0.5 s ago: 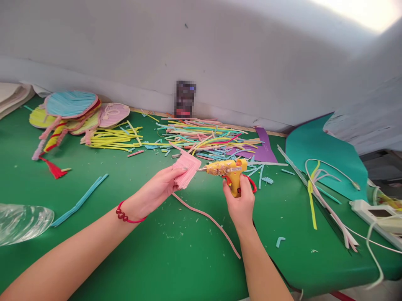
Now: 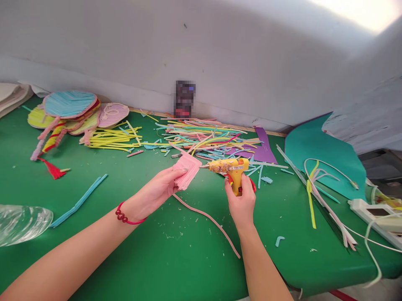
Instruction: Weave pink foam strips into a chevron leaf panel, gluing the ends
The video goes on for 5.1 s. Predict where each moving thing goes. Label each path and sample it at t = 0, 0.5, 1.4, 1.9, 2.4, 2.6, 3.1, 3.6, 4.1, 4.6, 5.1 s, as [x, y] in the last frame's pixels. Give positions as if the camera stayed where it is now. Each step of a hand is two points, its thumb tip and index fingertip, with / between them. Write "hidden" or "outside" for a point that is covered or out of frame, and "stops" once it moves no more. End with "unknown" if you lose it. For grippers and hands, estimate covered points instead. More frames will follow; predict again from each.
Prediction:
yellow hot glue gun: [232, 168] [234, 167] [241, 167] [235, 169] [235, 169] [236, 169] [236, 167] [237, 167] [239, 166] stops
pink chevron leaf panel: [187, 170] [187, 170] [185, 167] [186, 170] [186, 171] [187, 172] [190, 175] [191, 176] [192, 178] [193, 180] [194, 182]
left hand: [189, 171]/[189, 174] [189, 170]/[188, 176] [188, 167]/[189, 164] [189, 168]/[191, 172] [189, 168]/[192, 174] [190, 169]/[192, 175] [192, 172]/[193, 178] [192, 174]/[193, 180] [194, 176]/[194, 182] [195, 178]/[195, 185] [197, 180]/[197, 186]

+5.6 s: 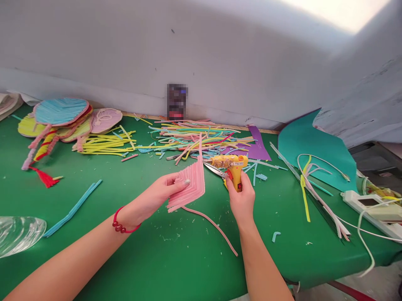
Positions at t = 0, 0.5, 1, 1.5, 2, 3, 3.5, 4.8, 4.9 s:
yellow hot glue gun: [234, 164] [234, 164] [235, 163] [241, 162] [249, 175] stops
pink chevron leaf panel: [188, 185] [190, 186] [189, 187] [189, 188] [177, 172] [179, 187] [182, 191] [178, 192] [179, 192]
long pink strip: [204, 216] [204, 216] [204, 216] [204, 216] [204, 216] [195, 221] [199, 217] [199, 208] [199, 208]
left hand: [192, 181]/[191, 190] [192, 183]/[192, 191] [193, 185]/[192, 193] [192, 186]/[190, 193] [177, 178]/[171, 178] [180, 187]/[167, 185] [182, 192]/[172, 191] [159, 205]/[162, 200] [159, 205]/[162, 200]
right hand: [228, 177]/[229, 175] [228, 177]/[230, 175] [229, 176]/[231, 175] [233, 174]/[238, 171] [243, 174]/[255, 175] [200, 220]/[197, 224] [204, 215]/[202, 220] [205, 208]/[204, 211] [206, 208]/[205, 210]

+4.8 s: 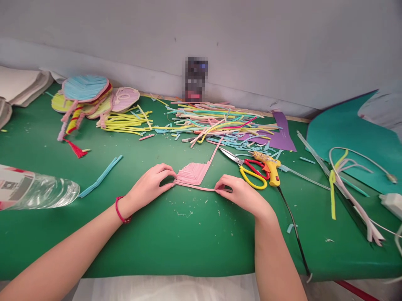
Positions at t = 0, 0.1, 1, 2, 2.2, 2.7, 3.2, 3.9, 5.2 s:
left hand: [174, 183]/[177, 179] [174, 183]/[176, 178] [173, 184]/[176, 175] [196, 183]/[196, 183] [197, 183]/[197, 183] [174, 182]/[174, 179] [174, 179]/[172, 181] [174, 178]/[173, 180] [170, 177]/[170, 177]
right hand: [219, 190]/[218, 193] [219, 190]/[218, 193] [217, 187]/[216, 189] [206, 186]/[207, 185] [203, 185]/[204, 187] stops

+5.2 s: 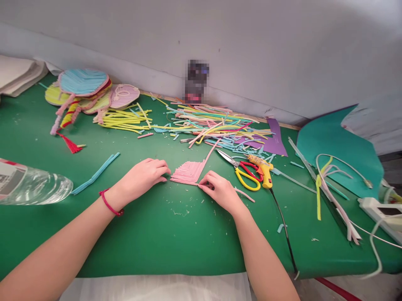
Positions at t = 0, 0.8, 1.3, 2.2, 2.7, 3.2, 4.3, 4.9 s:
left hand: [168, 176]/[168, 176] [175, 178]/[173, 180] [174, 176]/[172, 180] [151, 150]/[150, 150] [137, 138]/[134, 140] [157, 156]/[155, 153] [167, 165]/[166, 167] [165, 163]/[161, 164]

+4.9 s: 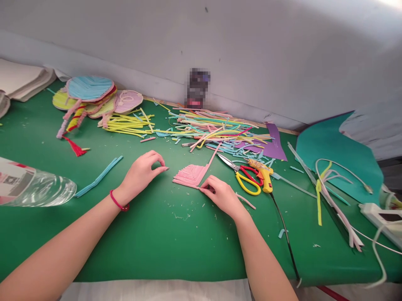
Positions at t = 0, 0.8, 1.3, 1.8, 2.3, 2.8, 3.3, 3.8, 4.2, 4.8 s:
left hand: [167, 166]/[163, 168] [157, 160]/[163, 157] [181, 169]/[179, 172] [169, 160]/[169, 163] [173, 176]/[173, 178] [173, 176]/[173, 179] [175, 176]/[173, 180] [171, 176]/[170, 182] [170, 175]/[171, 183] [172, 173]/[176, 178]

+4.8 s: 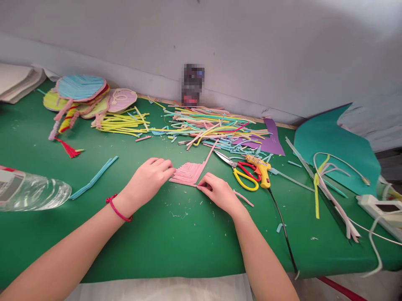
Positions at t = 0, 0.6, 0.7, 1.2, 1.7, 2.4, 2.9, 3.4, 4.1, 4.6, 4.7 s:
long pink strip: [210, 187] [213, 187] [213, 188] [211, 188] [211, 187] [211, 184] [210, 174] [204, 171] [204, 165] stops
left hand: [167, 172]/[172, 177] [192, 182]/[191, 183] [192, 183]/[191, 183] [187, 183]/[192, 183] [187, 181]/[191, 184] [185, 181]/[190, 183] [185, 182]/[190, 184] [184, 181]/[189, 184] [190, 183]/[192, 183] stops
right hand: [200, 187]/[201, 190] [199, 186]/[197, 187] [199, 186]/[197, 187] [198, 185]/[194, 186] [198, 186]/[194, 186] [198, 184]/[193, 185] [194, 181]/[192, 184] [206, 174]/[201, 177] [205, 171]/[199, 171] stops

